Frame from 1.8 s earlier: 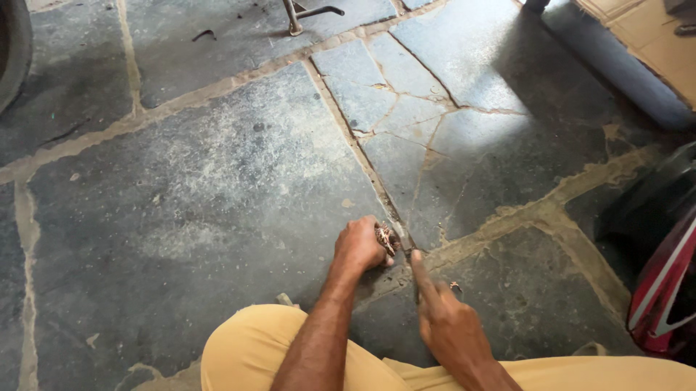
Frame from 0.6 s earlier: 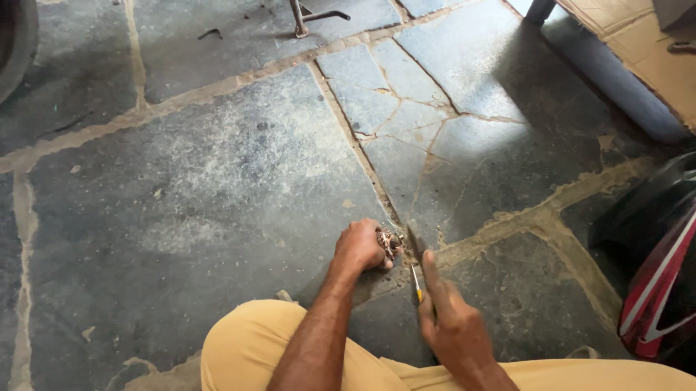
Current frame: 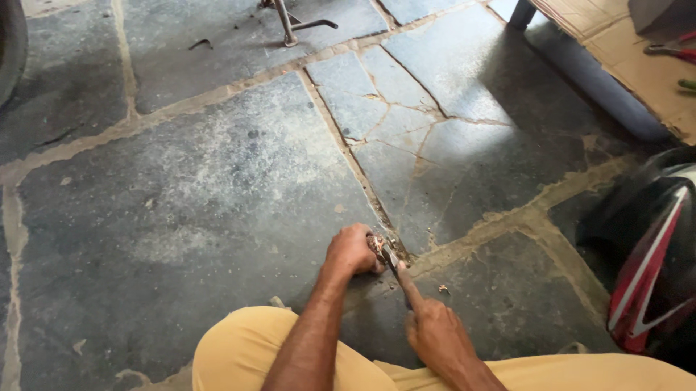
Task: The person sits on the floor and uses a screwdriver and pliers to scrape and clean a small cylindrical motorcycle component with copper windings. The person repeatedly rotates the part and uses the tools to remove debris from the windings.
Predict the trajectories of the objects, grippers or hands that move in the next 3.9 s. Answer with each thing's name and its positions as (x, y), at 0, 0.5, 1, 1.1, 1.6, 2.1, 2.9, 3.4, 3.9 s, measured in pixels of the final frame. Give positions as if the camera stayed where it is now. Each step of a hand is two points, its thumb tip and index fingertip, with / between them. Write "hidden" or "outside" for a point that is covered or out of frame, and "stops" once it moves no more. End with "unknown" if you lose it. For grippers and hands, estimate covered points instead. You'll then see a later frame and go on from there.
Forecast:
copper-wound motor armature: (377, 248) (380, 249) (380, 248) (379, 248) (378, 248) (380, 253) (395, 233) (366, 219) (371, 227)
pliers with one red grip: (401, 275) (406, 264) (405, 253) (400, 255) (403, 266) (450, 255) (438, 258) stops
left hand: (381, 267)/(373, 246) (382, 270)/(373, 247) (381, 271)/(374, 246) (381, 269)/(374, 247) (381, 269)/(375, 246) (381, 277)/(375, 238) (397, 272)/(409, 210) (351, 239)/(382, 185) (351, 235)/(395, 194)
right hand: (414, 315)/(404, 262) (416, 307)/(413, 254) (415, 299)/(418, 252) (414, 303)/(414, 253) (415, 305)/(416, 254) (435, 277)/(448, 267) (424, 277)/(435, 269) (426, 276)/(438, 267) (428, 278)/(441, 267)

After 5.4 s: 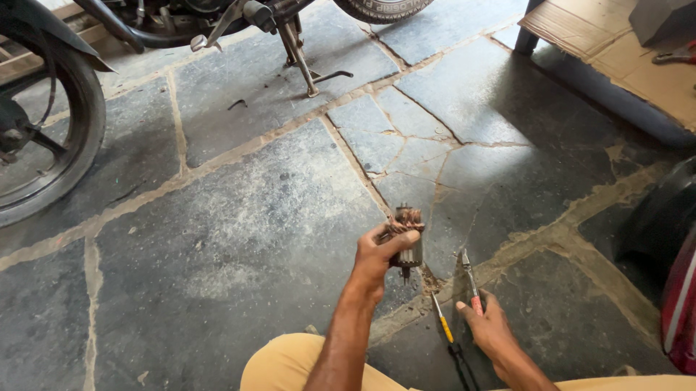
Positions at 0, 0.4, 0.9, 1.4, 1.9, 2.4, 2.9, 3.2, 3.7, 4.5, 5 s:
copper-wound motor armature: (406, 239) (391, 249) (359, 231) (359, 227) (359, 225) (356, 226) (361, 224) (370, 227) (405, 271) (403, 294) (399, 264)
yellow and black screwdriver: (446, 328) (446, 328) (446, 328) (446, 328) (446, 328) (446, 328) (446, 328) (446, 328) (455, 330) (455, 347) (474, 282)
left hand: (413, 240)/(407, 226) (406, 269)/(378, 245) (382, 243)/(359, 235) (382, 231)/(356, 228) (383, 229)/(357, 227) (379, 227)/(357, 224) (384, 227)/(360, 223) (394, 235)/(366, 225) (413, 295)/(399, 263) (404, 319)/(405, 282) (413, 292)/(404, 249)
right hand: (460, 303)/(477, 290) (462, 315)/(481, 279) (418, 345)/(410, 308) (375, 362)/(365, 324) (351, 326)/(341, 295) (324, 308)/(317, 272) (350, 316)/(343, 279) (419, 275)/(418, 238) (451, 351)/(464, 316) (454, 340)/(455, 340) (458, 296)/(466, 290)

